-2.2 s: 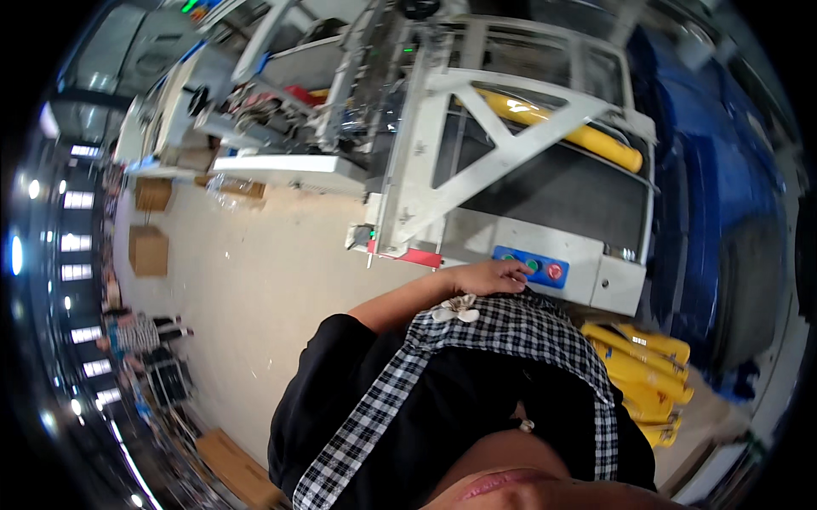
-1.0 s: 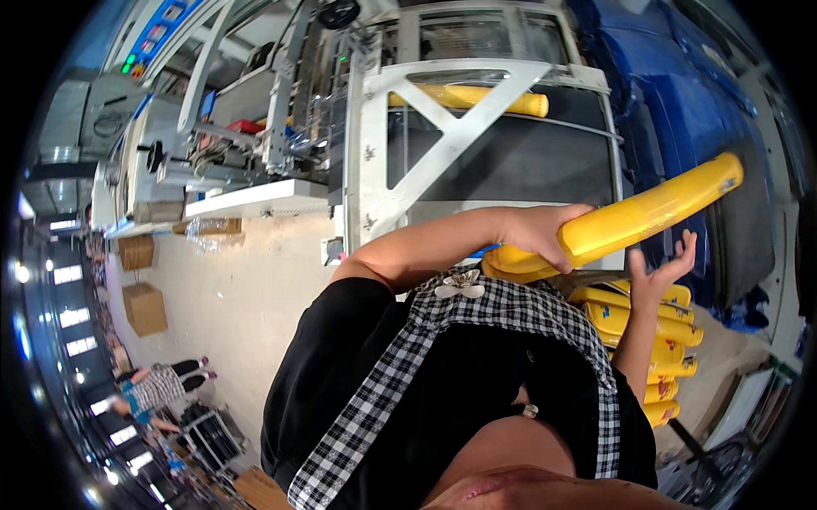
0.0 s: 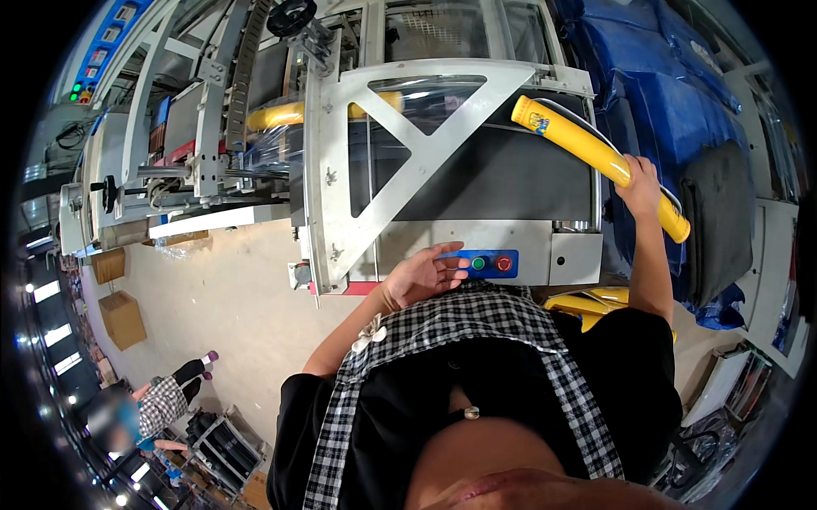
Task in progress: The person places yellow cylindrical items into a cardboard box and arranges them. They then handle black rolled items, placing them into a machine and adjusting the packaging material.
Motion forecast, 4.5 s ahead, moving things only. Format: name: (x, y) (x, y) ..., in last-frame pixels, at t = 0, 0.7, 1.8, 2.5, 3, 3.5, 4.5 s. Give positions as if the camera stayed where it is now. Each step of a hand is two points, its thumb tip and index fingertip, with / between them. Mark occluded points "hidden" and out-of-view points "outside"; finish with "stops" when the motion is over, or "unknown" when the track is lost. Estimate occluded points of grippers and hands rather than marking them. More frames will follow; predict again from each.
yellow rolled cylinder: (603, 159) (548, 116) (474, 103) stops
black handwheel: (291, 17) (291, 17) (291, 17) (310, 8) (313, 8) (305, 13) (321, 9)
left hand: (439, 247)/(461, 246) (442, 260)/(460, 258) (384, 322)/(397, 330) (414, 369)/(416, 368) (406, 374)/(403, 364) (405, 361)/(402, 355) (404, 364)/(399, 355)
right hand: (622, 182)/(626, 156) (565, 135)/(562, 103) (410, 48)/(409, 8) (300, 6)/outside outside (297, 2)/outside outside

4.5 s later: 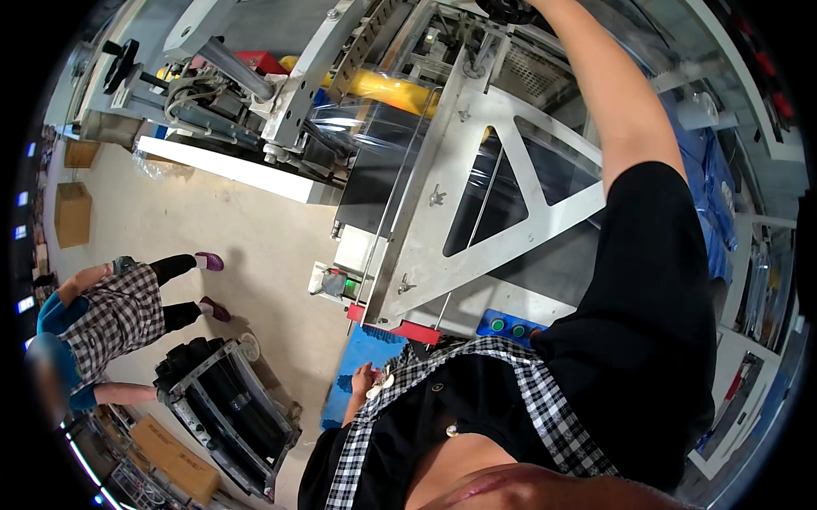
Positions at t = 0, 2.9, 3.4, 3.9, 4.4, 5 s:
left hand: (378, 367)/(374, 356) (362, 363)/(368, 361) (362, 356)/(367, 355) (368, 356)/(373, 356) (439, 320)/(440, 328) (449, 301)/(444, 308)
right hand: outside outside outside outside outside (582, 164)/(602, 149)

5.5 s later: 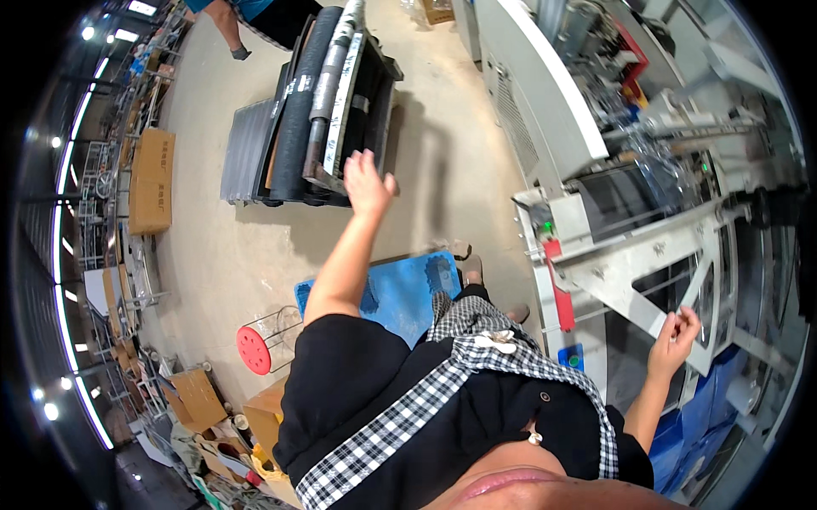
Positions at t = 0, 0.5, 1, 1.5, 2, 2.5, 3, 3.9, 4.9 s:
metal cart loaded with mats: (334, 127) (324, 120) (326, 139) (344, 137) (385, 142) (378, 143) (372, 130) (342, 102) (381, 88)
metal bar with patterned wrapping: (327, 87) (333, 71) (367, 89) (404, 98) (422, 124) (421, 118) (422, 89) (376, 69) (393, 73)
left hand: (388, 175)/(366, 151) (329, 155)/(314, 158) (359, 183)/(344, 193) (388, 197)/(374, 191) (390, 142)/(342, 123) (359, 110)/(336, 98) (427, 137)/(436, 104) (376, 104)/(377, 75) (399, 106)/(384, 82)
right hand: (673, 317)/(682, 308) (608, 263)/(612, 264) (426, 179)/(440, 155) (383, 175)/(416, 153) (400, 193)/(437, 165) (564, 258)/(569, 235) (600, 252)/(603, 233) (472, 56)/(480, 37) outside

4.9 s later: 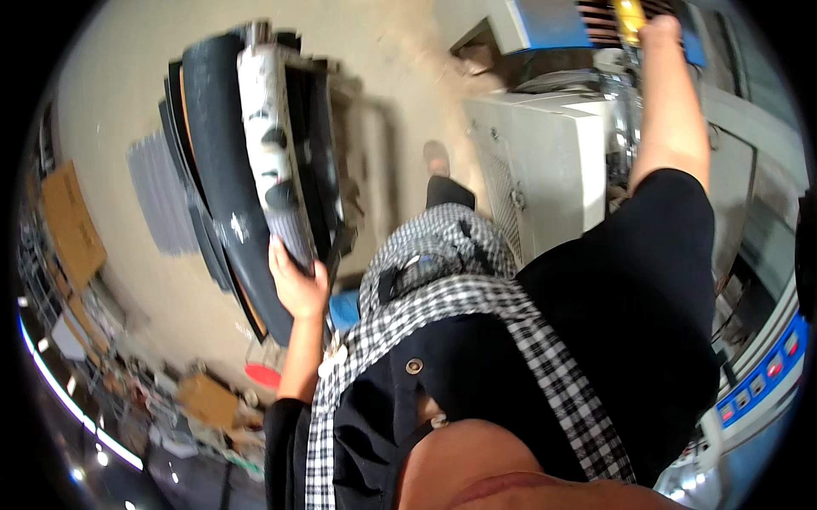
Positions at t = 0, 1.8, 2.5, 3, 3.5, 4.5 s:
metal cart loaded with mats: (262, 178) (273, 214) (266, 185) (264, 186) (258, 184) (265, 179)
metal bar with patterned wrapping: (274, 166) (239, 155) (235, 153) (241, 147) (240, 152) (236, 147)
left hand: (311, 262)/(275, 237) (264, 195)/(234, 174) (263, 209)/(240, 207) stops
right hand: (662, 4)/(652, 10) (511, 248)/(520, 217) (467, 311)/(459, 301) (482, 303)/(480, 294) (530, 298)/(528, 291) (525, 297)/(523, 294)

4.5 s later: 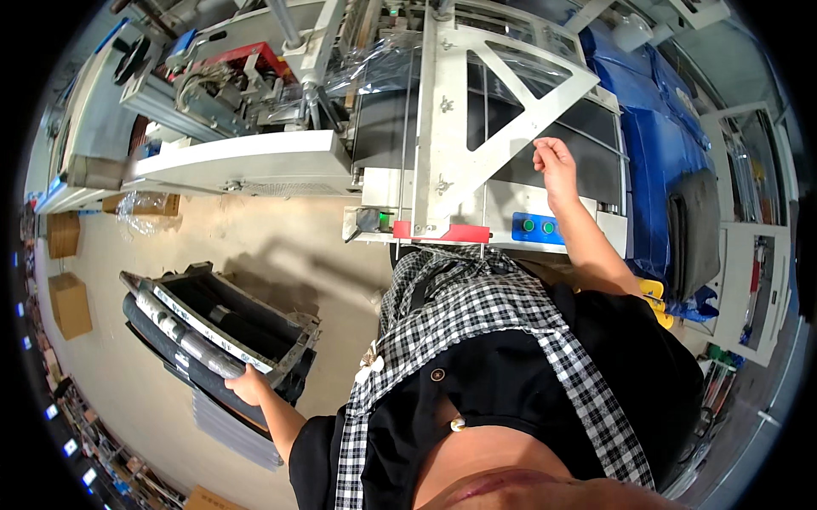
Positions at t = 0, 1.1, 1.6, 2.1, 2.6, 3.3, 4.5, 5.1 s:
metal cart loaded with mats: (230, 344) (228, 339) (229, 344) (224, 355) (238, 340) (228, 330) (217, 332) (217, 332)
metal bar with patterned wrapping: (189, 339) (180, 338) (195, 348) (203, 319) (229, 290) (239, 276) (234, 264) (226, 263)
black rolled mat with tape band: (183, 361) (183, 361) (183, 361) (183, 361) (183, 361) (201, 315) (206, 343) (242, 494)
left hand: (248, 366)/(231, 380) (242, 365)/(227, 379) (250, 367)/(233, 381) (264, 359)/(245, 373) (297, 337)/(272, 348) (239, 297)/(205, 323) (242, 337)/(227, 341) (327, 471)/(271, 407)
right hand: (538, 142)/(534, 145) (531, 133)/(523, 138) (497, 128)/(492, 133) (383, 177)/(383, 179) (305, 313)/(273, 315) (321, 307)/(282, 320) (331, 308)/(288, 317) (310, 344)/(267, 348)

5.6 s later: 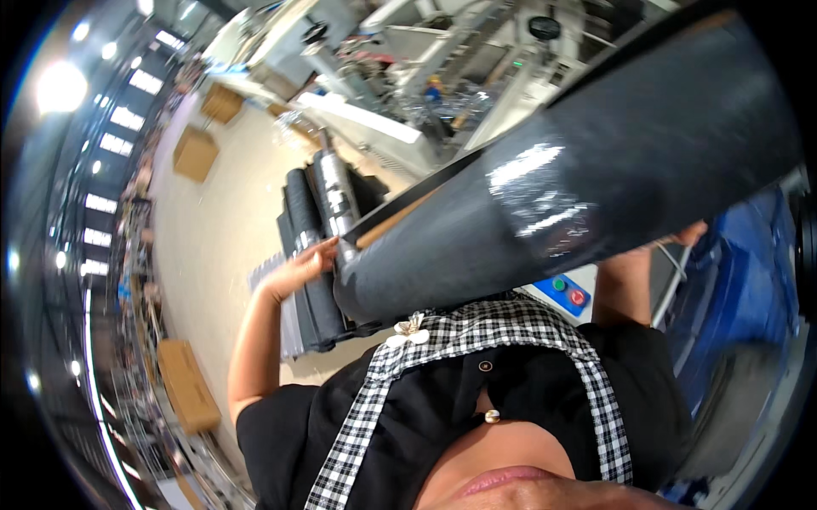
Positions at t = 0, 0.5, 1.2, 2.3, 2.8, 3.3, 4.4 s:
black rolled mat with tape band: (539, 204) (723, 386) (716, 314) (724, 334) (627, 250) (352, 266) (327, 278)
left hand: (321, 259)/(330, 239) (567, 268)/(570, 238) (643, 228)/(638, 209) (661, 271)/(663, 242) (520, 146)/(554, 144) (330, 247)/(351, 231) (288, 267)/(312, 256)

